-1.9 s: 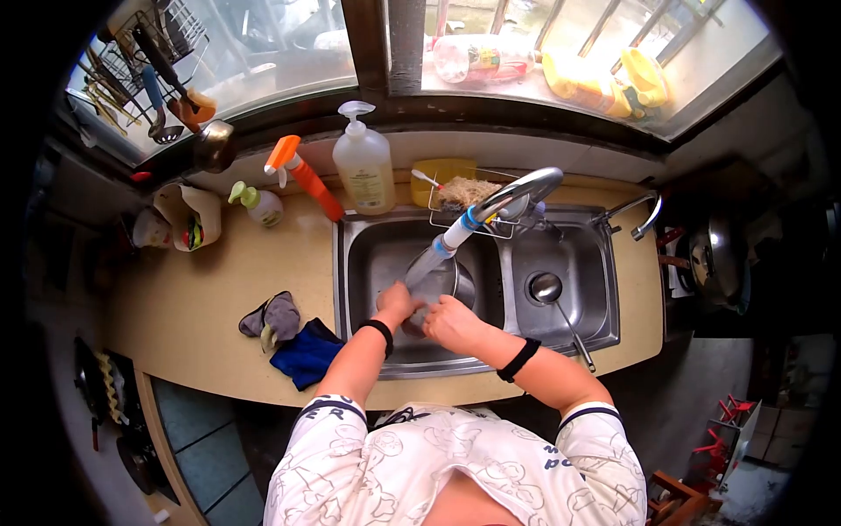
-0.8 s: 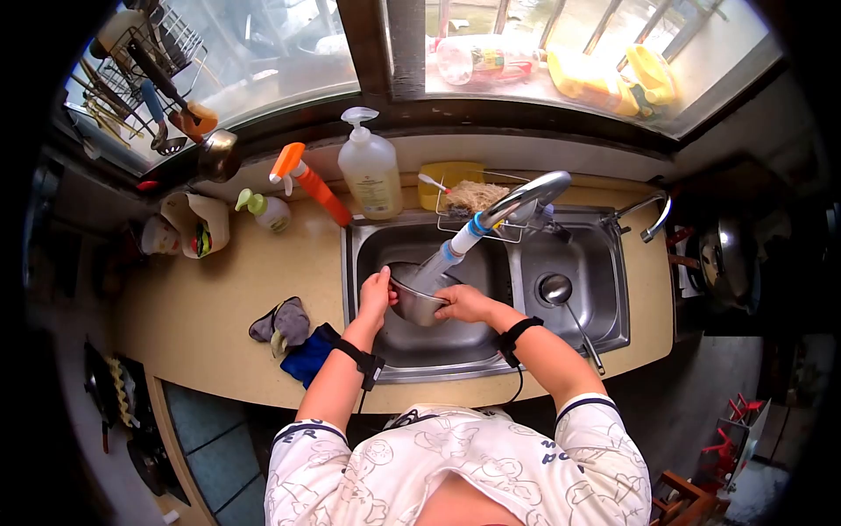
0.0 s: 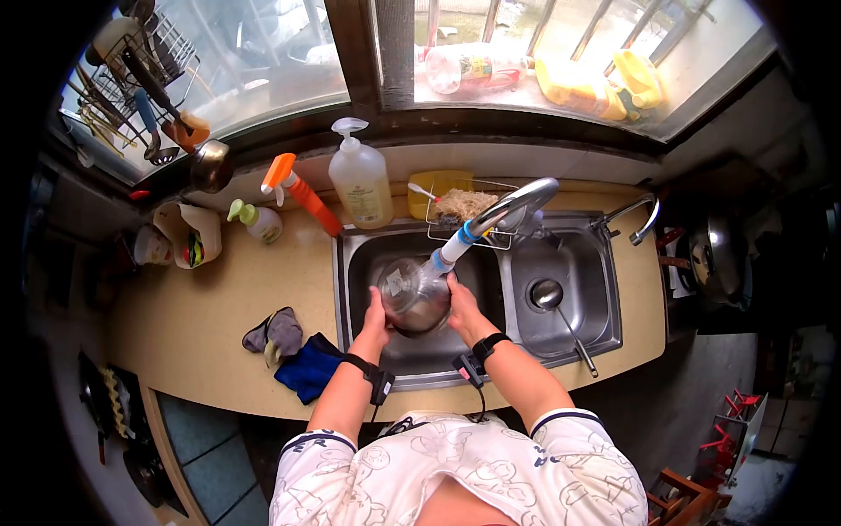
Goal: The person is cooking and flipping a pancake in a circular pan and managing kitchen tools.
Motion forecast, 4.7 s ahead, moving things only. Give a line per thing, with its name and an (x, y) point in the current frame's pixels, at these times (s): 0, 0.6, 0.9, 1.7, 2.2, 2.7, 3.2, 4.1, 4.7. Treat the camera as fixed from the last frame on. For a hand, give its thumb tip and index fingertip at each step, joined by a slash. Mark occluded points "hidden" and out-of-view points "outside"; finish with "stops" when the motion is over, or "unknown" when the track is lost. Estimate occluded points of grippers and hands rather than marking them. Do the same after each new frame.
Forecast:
stainless steel bowl: (414, 296) (414, 287) (412, 286) (414, 290) (416, 296) (419, 299) (383, 303) (409, 312) (383, 328)
left hand: (373, 283)/(394, 296) (407, 278)/(409, 272) (424, 313)/(418, 308) (394, 316)/(361, 291) (403, 326)/(400, 324) (385, 301)/(381, 305) (389, 315)/(381, 311) (377, 336)/(359, 312) (346, 321)/(355, 317)
right hand: (449, 270)/(436, 275) (475, 277)/(472, 276) (537, 260)/(539, 254) (445, 296)/(443, 287) (449, 302)/(459, 289) (454, 303)/(461, 293) (558, 254)/(576, 252) (447, 322)/(443, 322) (395, 403)/(384, 391)

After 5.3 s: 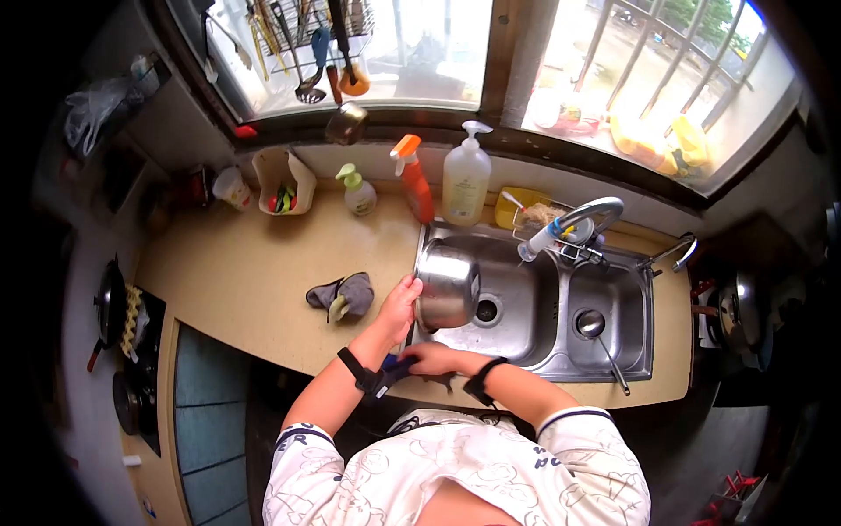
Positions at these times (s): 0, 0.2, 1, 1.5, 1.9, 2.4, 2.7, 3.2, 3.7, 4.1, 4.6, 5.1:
stainless steel bowl: (447, 287) (453, 288) (498, 302) (466, 295) (483, 304) (490, 302) (470, 290) (464, 293) (536, 351) (677, 346) (694, 294) (686, 276)
blue cloth: (398, 367) (490, 341) (525, 302) (499, 286) (502, 284) (529, 284) (515, 290) (479, 341) (569, 312) (698, 373) (677, 385) (679, 361)
left hand: (418, 276)/(428, 271) (433, 274)/(441, 272) (464, 276)/(476, 287) (434, 266)/(459, 279) (465, 285)/(460, 306) (451, 270)/(468, 282) (422, 264)/(456, 265) (419, 279)/(443, 277) (514, 314)/(517, 324) (656, 368)/(661, 356) (683, 315)/(683, 316) (676, 296)/(675, 296)
right hand: (413, 371)/(402, 358) (499, 336)/(488, 323) (545, 284)/(526, 276) (481, 314)/(495, 293) (505, 279)/(512, 267) (542, 267)/(533, 260) (507, 300)/(525, 283) (488, 362)/(482, 354) (594, 307)/(587, 305) (717, 371)/(715, 360) (689, 380)/(687, 382) (686, 359)/(689, 357)

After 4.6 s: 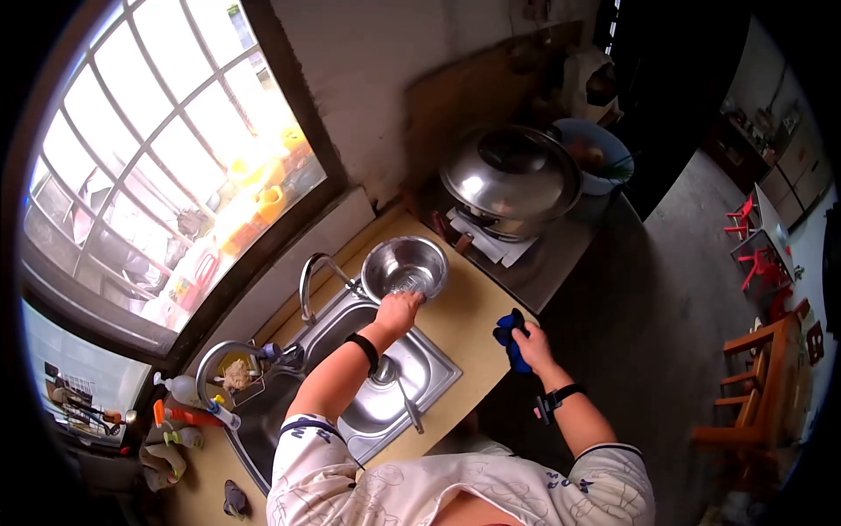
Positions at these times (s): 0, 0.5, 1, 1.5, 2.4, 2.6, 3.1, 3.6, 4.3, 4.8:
stainless steel bowl: (403, 271) (401, 247) stops
blue cloth: (511, 338) (486, 318) (477, 322) stops
long steel ladle: (401, 391) (401, 391) (401, 391) (381, 385) (702, 338) (715, 306) (702, 143) (574, 10) (515, 29) (512, 22)
left hand: (414, 302)/(418, 300) (411, 277)/(412, 275) (369, 342)/(360, 325) (299, 464)/(288, 453) (505, 370)/(498, 361) (534, 351)/(527, 345) (516, 295)/(506, 291) (527, 318)/(514, 319) (588, 328)/(578, 333) (627, 384)/(612, 395)
right hand: (514, 327)/(518, 327) (484, 316)/(490, 306) (425, 374)/(409, 373) (387, 406)/(382, 406) (707, 327)/(701, 326) (718, 308)/(714, 309) (707, 147)/(703, 146) (582, 10)/(579, 15) (517, 6)/(510, 11) (516, 25)/(508, 21)

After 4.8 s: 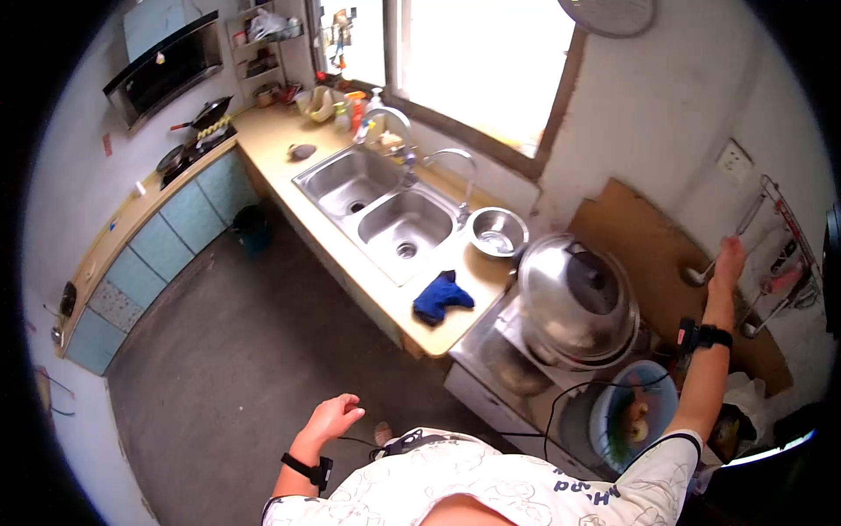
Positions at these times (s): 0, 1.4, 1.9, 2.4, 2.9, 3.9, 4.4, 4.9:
blue cloth: (442, 297) (385, 192) (346, 211) (333, 215) (386, 210) (384, 255) (420, 240) (371, 258)
left hand: (361, 409)/(355, 397) (217, 281)/(218, 282) (223, 205)/(225, 205) (253, 187)/(257, 187) (258, 191)/(262, 192) (287, 195)/(289, 196) (286, 195)/(288, 196) (280, 198)/(282, 200)
right hand: (722, 232)/(726, 231) (381, 193)/(387, 186) (332, 210)/(338, 211) (332, 229)/(332, 219) (375, 209)/(383, 208) (378, 257)/(379, 254) (416, 242)/(419, 236) (372, 248)/(374, 251)

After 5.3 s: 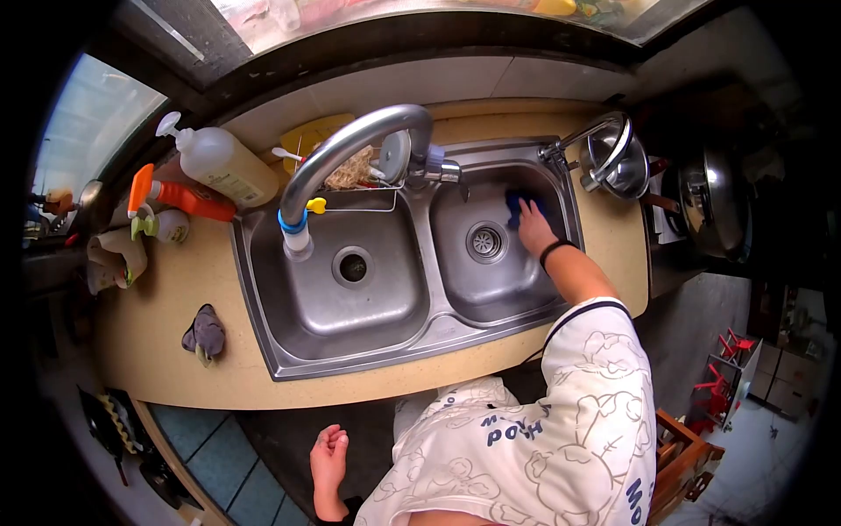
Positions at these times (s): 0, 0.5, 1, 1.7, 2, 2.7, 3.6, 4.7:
blue cloth: (518, 209) (523, 188) (524, 228) (543, 224) (555, 292) (411, 213) (387, 247) (262, 277)
left hand: (344, 434)/(337, 424) (348, 426)/(344, 414) (351, 435)/(345, 424) (353, 426)/(348, 414) (350, 426)/(344, 413) (348, 450)/(342, 441) (349, 463)/(343, 456) (256, 463)/(248, 451)
right hand: (525, 228)/(522, 220) (538, 211)/(532, 201) (530, 229)/(531, 214) (558, 234)/(555, 213) (566, 294)/(579, 283) (411, 241)/(397, 216) (373, 248)/(373, 236) (239, 299)/(233, 272)

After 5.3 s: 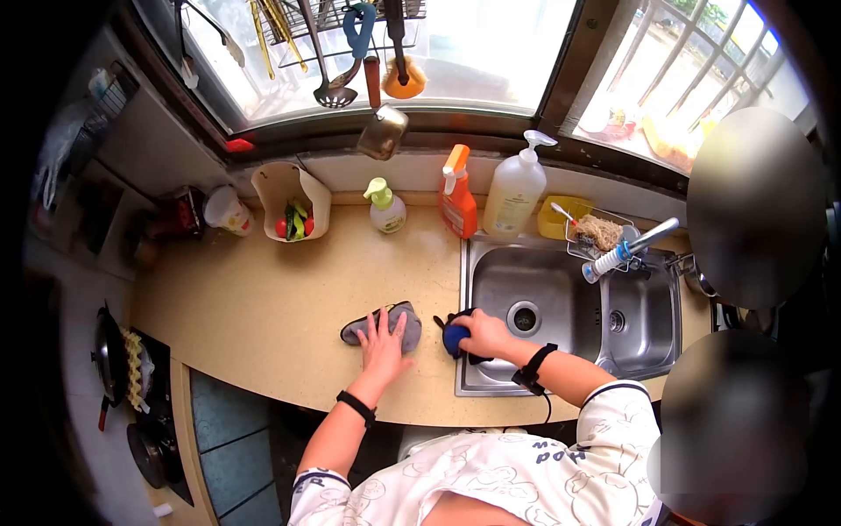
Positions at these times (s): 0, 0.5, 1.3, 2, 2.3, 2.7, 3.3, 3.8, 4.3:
blue cloth: (459, 335) (399, 293) (378, 315) (443, 301) stops
grey rag: (388, 326) (302, 313) (307, 324) (350, 312) hidden hidden hidden hidden hidden
left hand: (405, 351)/(401, 315) (301, 323)/(290, 301) (302, 337)/(295, 312) (367, 350)/(357, 298) (554, 477)/(570, 450) (612, 501)/(607, 494) (697, 457)/(690, 454) (732, 438)/(725, 433) (767, 390)/(762, 388)
right hand: (464, 342)/(455, 321) (384, 319)/(379, 294) (371, 340)/(357, 321) (545, 458)/(564, 433) outside/(561, 514) (628, 524)/(624, 520) (709, 493)/(709, 490) (755, 451)/(755, 448) (780, 405)/(781, 401)

